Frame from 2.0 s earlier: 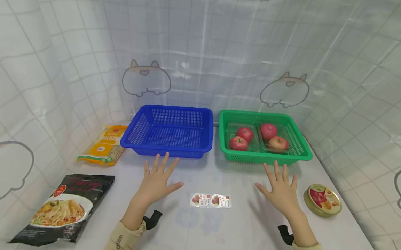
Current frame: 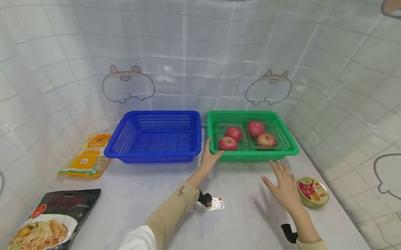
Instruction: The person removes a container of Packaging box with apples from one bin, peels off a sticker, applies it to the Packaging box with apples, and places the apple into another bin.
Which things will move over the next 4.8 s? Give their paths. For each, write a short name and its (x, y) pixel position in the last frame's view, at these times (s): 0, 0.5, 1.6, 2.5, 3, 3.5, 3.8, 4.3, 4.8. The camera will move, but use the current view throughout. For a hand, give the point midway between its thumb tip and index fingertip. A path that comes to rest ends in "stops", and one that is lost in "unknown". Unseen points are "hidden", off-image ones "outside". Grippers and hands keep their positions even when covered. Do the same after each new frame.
right hand: (262, 170) (270, 149) (275, 129) (273, 130) (268, 131) unknown

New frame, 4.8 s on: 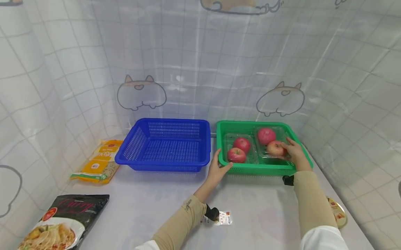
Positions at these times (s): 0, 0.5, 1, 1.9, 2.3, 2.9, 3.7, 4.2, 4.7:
clear plastic box with two apples: (272, 142) (273, 140) (269, 136) (250, 131) (244, 132) (240, 132) (238, 133) (237, 137) (238, 145)
left hand: (220, 155) (221, 155) (223, 153) (230, 145) (226, 142) (219, 140) (217, 140) (212, 138) (209, 140)
right hand: (281, 140) (282, 138) (280, 135) (262, 134) (256, 137) (250, 139) (252, 139) (271, 129) (259, 133)

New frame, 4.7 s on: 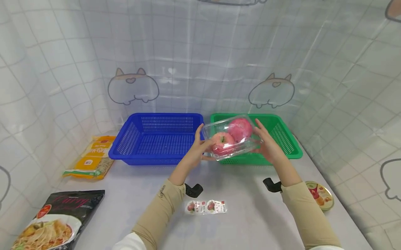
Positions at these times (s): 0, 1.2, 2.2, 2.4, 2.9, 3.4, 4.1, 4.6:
clear plastic box with two apples: (231, 137) (221, 151) (219, 166) (220, 169) (215, 179) (212, 181) (209, 179) (209, 179)
left hand: (202, 132) (190, 140) (188, 154) (188, 157) (186, 169) stops
right hand: (251, 124) (241, 147) (239, 162) (239, 165) (235, 173) (229, 175) (225, 173) (225, 175)

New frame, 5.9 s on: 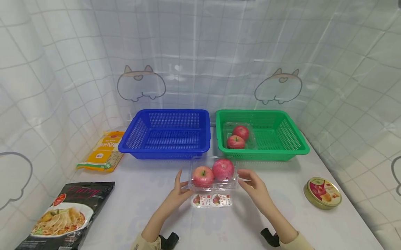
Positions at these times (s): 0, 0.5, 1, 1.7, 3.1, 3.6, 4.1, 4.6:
white fruit label sticker: (221, 200) (221, 200) (215, 203) (219, 206) (219, 214) (220, 213) (220, 199) (219, 176)
sticker backing strip with a label: (211, 201) (211, 201) (209, 202) (212, 205) (208, 216) (209, 215) (205, 215) (205, 216)
left hand: (181, 182) (181, 185) (182, 186) (181, 185) (205, 214) (205, 211) (201, 211) (199, 213)
right hand: (232, 178) (212, 212) (211, 212) (213, 210) (208, 216) (211, 215) (216, 196) (217, 171)

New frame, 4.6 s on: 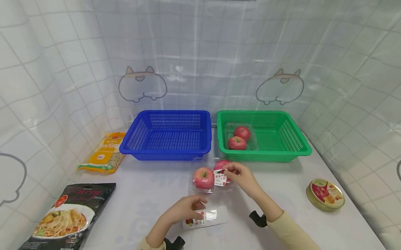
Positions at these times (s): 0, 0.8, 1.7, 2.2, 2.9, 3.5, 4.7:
white fruit label sticker: (220, 178) (216, 171) stops
left hand: (200, 214) (202, 181) (209, 175) (209, 173) (209, 170) (203, 169) (195, 168)
right hand: (218, 173) (214, 166) (213, 165) (214, 163) (215, 167) (220, 167) (226, 167)

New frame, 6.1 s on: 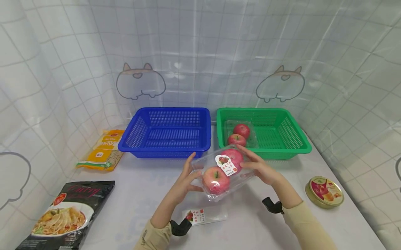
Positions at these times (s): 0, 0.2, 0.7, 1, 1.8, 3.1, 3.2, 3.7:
clear plastic box with two apples: (224, 172) (225, 173) (226, 175) (222, 166) (203, 145) (187, 128) stops
white fruit label sticker: (226, 165) (228, 166) (227, 167) (223, 159) (202, 138) (187, 121) stops
left hand: (193, 163) (194, 164) (198, 168) (195, 164) (179, 151) (162, 134) (161, 134) (158, 139)
right hand: (234, 156) (233, 155) (231, 152) (236, 140) (215, 150) (195, 131) (195, 129) (193, 127)

